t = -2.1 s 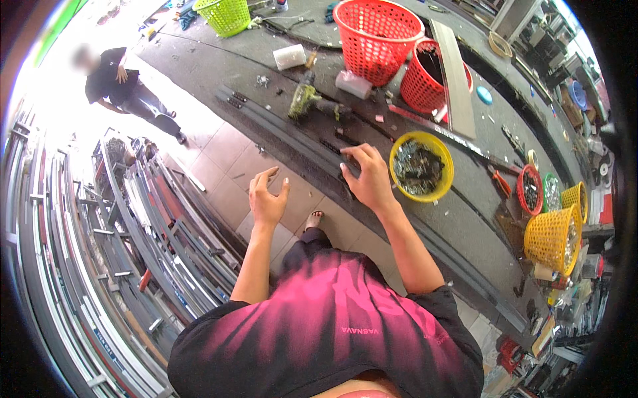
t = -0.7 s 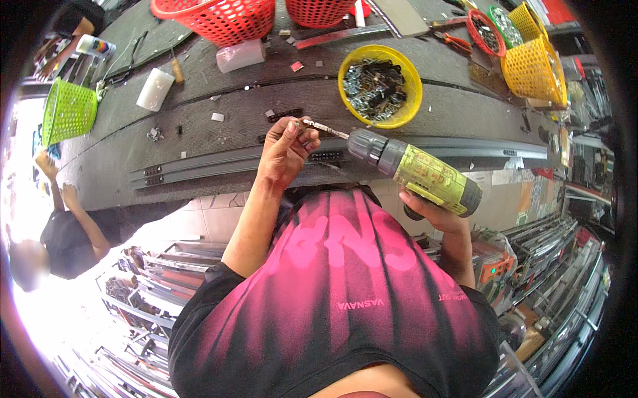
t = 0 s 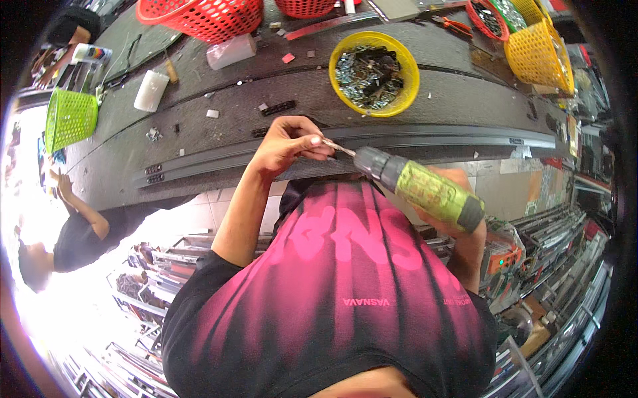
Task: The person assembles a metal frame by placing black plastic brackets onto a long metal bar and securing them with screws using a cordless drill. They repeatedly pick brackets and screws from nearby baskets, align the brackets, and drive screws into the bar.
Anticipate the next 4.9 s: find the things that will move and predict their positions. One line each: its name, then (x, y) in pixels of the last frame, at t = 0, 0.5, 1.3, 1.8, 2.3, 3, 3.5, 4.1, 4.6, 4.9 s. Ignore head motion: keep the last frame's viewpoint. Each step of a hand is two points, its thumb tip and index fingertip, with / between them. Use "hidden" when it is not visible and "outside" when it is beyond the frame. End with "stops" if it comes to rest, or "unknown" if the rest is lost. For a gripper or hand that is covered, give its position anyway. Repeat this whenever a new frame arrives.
green cordless drill: (427, 189) (422, 209) (402, 192) (368, 169) (352, 157) (367, 173) (354, 178) (359, 202) (371, 205) (369, 208)
small silver screw: (325, 141) (341, 147) (335, 147) hidden hidden hidden hidden hidden hidden hidden
small silver screw: hidden hidden hidden hidden hidden hidden hidden (280, 119) (288, 118) (292, 125)
left hand: (317, 138)/(318, 137) (319, 144)/(314, 119) (322, 153)/(323, 143) (323, 154)/(325, 145) (326, 155)/(326, 147) (252, 119)/(244, 111) (160, 140)/(156, 139) (255, 115)/(264, 104) (274, 115)/(286, 114) (280, 121)/(290, 125)
right hand: (408, 209)/(407, 187) (407, 228)/(406, 212) (394, 219)/(395, 198) (395, 201)/(398, 175) (398, 182)/(380, 146) (374, 192)/(392, 133) (355, 195)/(363, 140) (350, 202)/(360, 155) (355, 205)/(366, 157) (355, 210)/(360, 161)

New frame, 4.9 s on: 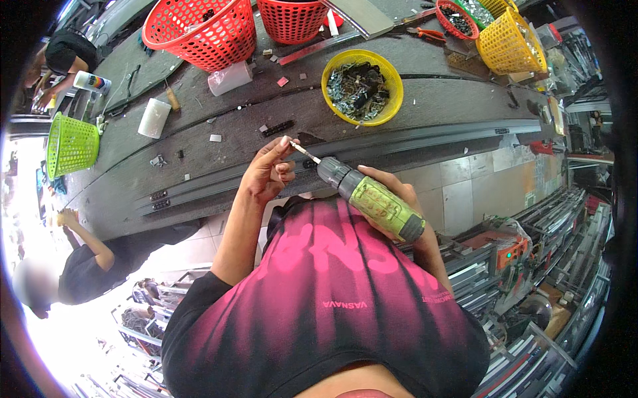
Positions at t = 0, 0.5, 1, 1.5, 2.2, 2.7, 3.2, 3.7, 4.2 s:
green cordless drill: (375, 201) (388, 202) (407, 197) (399, 196) (400, 181) (400, 182) (400, 182) (400, 181) (392, 164)
black plastic bracket: (277, 128) (280, 126) (315, 148) (319, 147) stops
small silver screw: (292, 143) (298, 128) (331, 120) (323, 129) (333, 145) (333, 147) (332, 147) (332, 147) hidden
left hand: (281, 140)/(290, 143) (279, 119)/(279, 107) (315, 152)/(315, 142) (314, 154)/(315, 145) (317, 153)/(317, 145) stops
right hand: (361, 214)/(360, 167) (367, 214)/(377, 164) (385, 210)/(400, 165) (380, 209)/(391, 164) (386, 198)/(387, 156) (387, 201)/(386, 156) (388, 200)/(385, 159) (387, 200)/(385, 158) (385, 186)/(371, 143)

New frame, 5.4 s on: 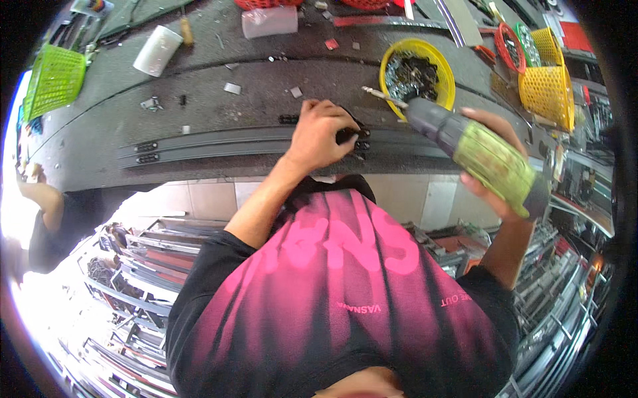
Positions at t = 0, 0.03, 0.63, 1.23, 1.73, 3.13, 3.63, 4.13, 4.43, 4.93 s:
green cordless drill: (480, 154) (484, 161) (395, 168) (389, 176) (408, 185) (417, 188) (432, 177) (446, 173) (442, 187) (428, 174)
small silver screw: hidden hidden hidden hidden hidden (320, 118) (329, 117) (341, 133) (349, 148) (345, 144)
left hand: (352, 140)/(353, 129) (352, 141)/(354, 129) (168, 100)/(161, 91) (158, 106)/(152, 104) (151, 108)/(142, 110) (313, 119)/(315, 112) (321, 119)/(324, 114) (335, 137)/(335, 130) (336, 149)/(343, 144) (340, 155)/(345, 146)
right hand: (460, 179)/(458, 112) (460, 180)/(468, 109) (378, 192)/(383, 134) (370, 200)/(375, 143) (387, 204)/(401, 151) (396, 207)/(407, 153) (413, 197)/(419, 143) (432, 194)/(429, 144) (434, 204)/(425, 157) (422, 195)/(406, 146)

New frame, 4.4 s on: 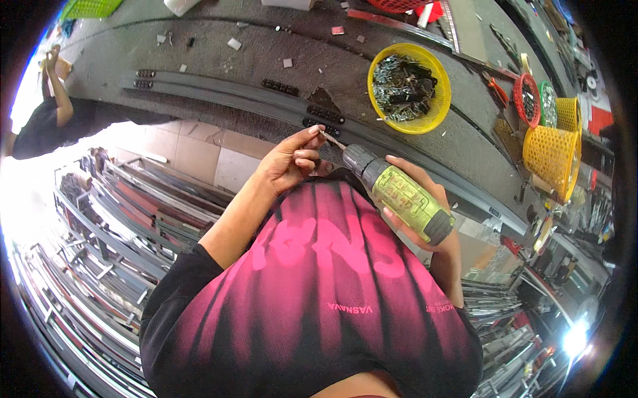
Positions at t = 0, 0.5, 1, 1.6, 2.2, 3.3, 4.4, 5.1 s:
green cordless drill: (401, 195) (387, 175) (374, 155) (349, 151) (340, 115) (410, 161) (413, 176) (393, 149)
small silver screw: (322, 132) (321, 129) (298, 119) (293, 116) hidden hidden hidden hidden
small silver screw: hidden hidden hidden hidden hidden hidden (311, 118) (326, 115)
left hand: (309, 128)/(318, 127) (312, 136)/(321, 131) (322, 144)/(332, 143) (331, 135)/(332, 153) (330, 137)/(335, 152) (318, 72)/(323, 65) (296, 115)/(305, 115) (297, 116)/(324, 111)
right hand: (387, 211)/(390, 157) (375, 195)/(374, 140) (371, 179)/(351, 121) (357, 163)/(328, 119) (357, 137)/(310, 97) (385, 175)/(406, 125) (392, 195)/(394, 140) (377, 174)/(375, 121)

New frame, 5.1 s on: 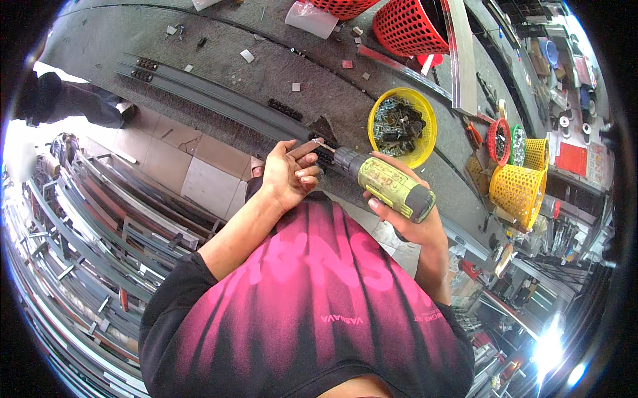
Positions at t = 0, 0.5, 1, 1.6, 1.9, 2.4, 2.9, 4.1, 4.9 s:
green cordless drill: (387, 183) (380, 180) (372, 160) (351, 138) (349, 142) (351, 157) (345, 134) (372, 102) (372, 136)
small silver screw: (320, 142) (320, 141) (311, 132) hidden hidden hidden hidden hidden hidden
left hand: (292, 139)/(318, 138) (293, 143)/(321, 140) (308, 170)/(312, 152) (305, 166)/(325, 148) (310, 166)/(324, 148) (307, 165)/(325, 146) (308, 164)/(325, 145) (290, 116)/(294, 110) (284, 102)/(291, 97)
right hand: (370, 204)/(374, 156) (361, 202)/(368, 154) (366, 187)/(355, 137) (363, 169)/(337, 122) (358, 164)/(336, 129) (368, 175)/(339, 139) (369, 164)/(327, 119) (356, 133)/(358, 93) (348, 149)/(373, 112)

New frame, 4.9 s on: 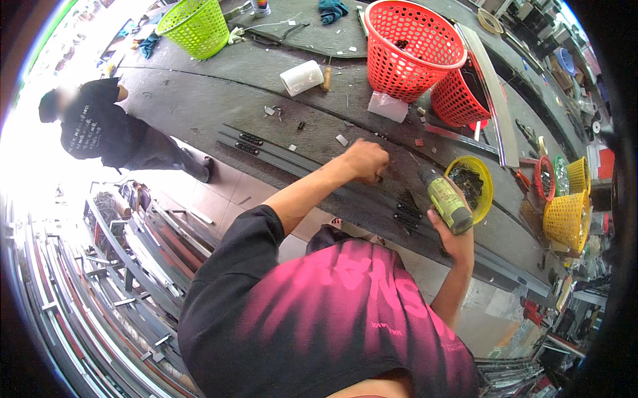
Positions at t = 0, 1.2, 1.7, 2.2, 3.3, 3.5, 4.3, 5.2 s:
green cordless drill: (448, 201) (402, 149) stops
black plastic bracket: (379, 178) (385, 163) (413, 183) (407, 189) (400, 192) stops
left hand: (370, 177)/(375, 173) (386, 174)/(386, 154) (281, 117)/(276, 112) (273, 97)/(279, 99) (271, 109)/(260, 109) (252, 94)/(255, 104) (278, 103)/(269, 105) (267, 105)/(255, 110)
right hand: (429, 214)/(444, 181) (397, 151)/(385, 146) (404, 180)/(398, 178) (393, 185)/(389, 184) (387, 191)/(382, 189) stops

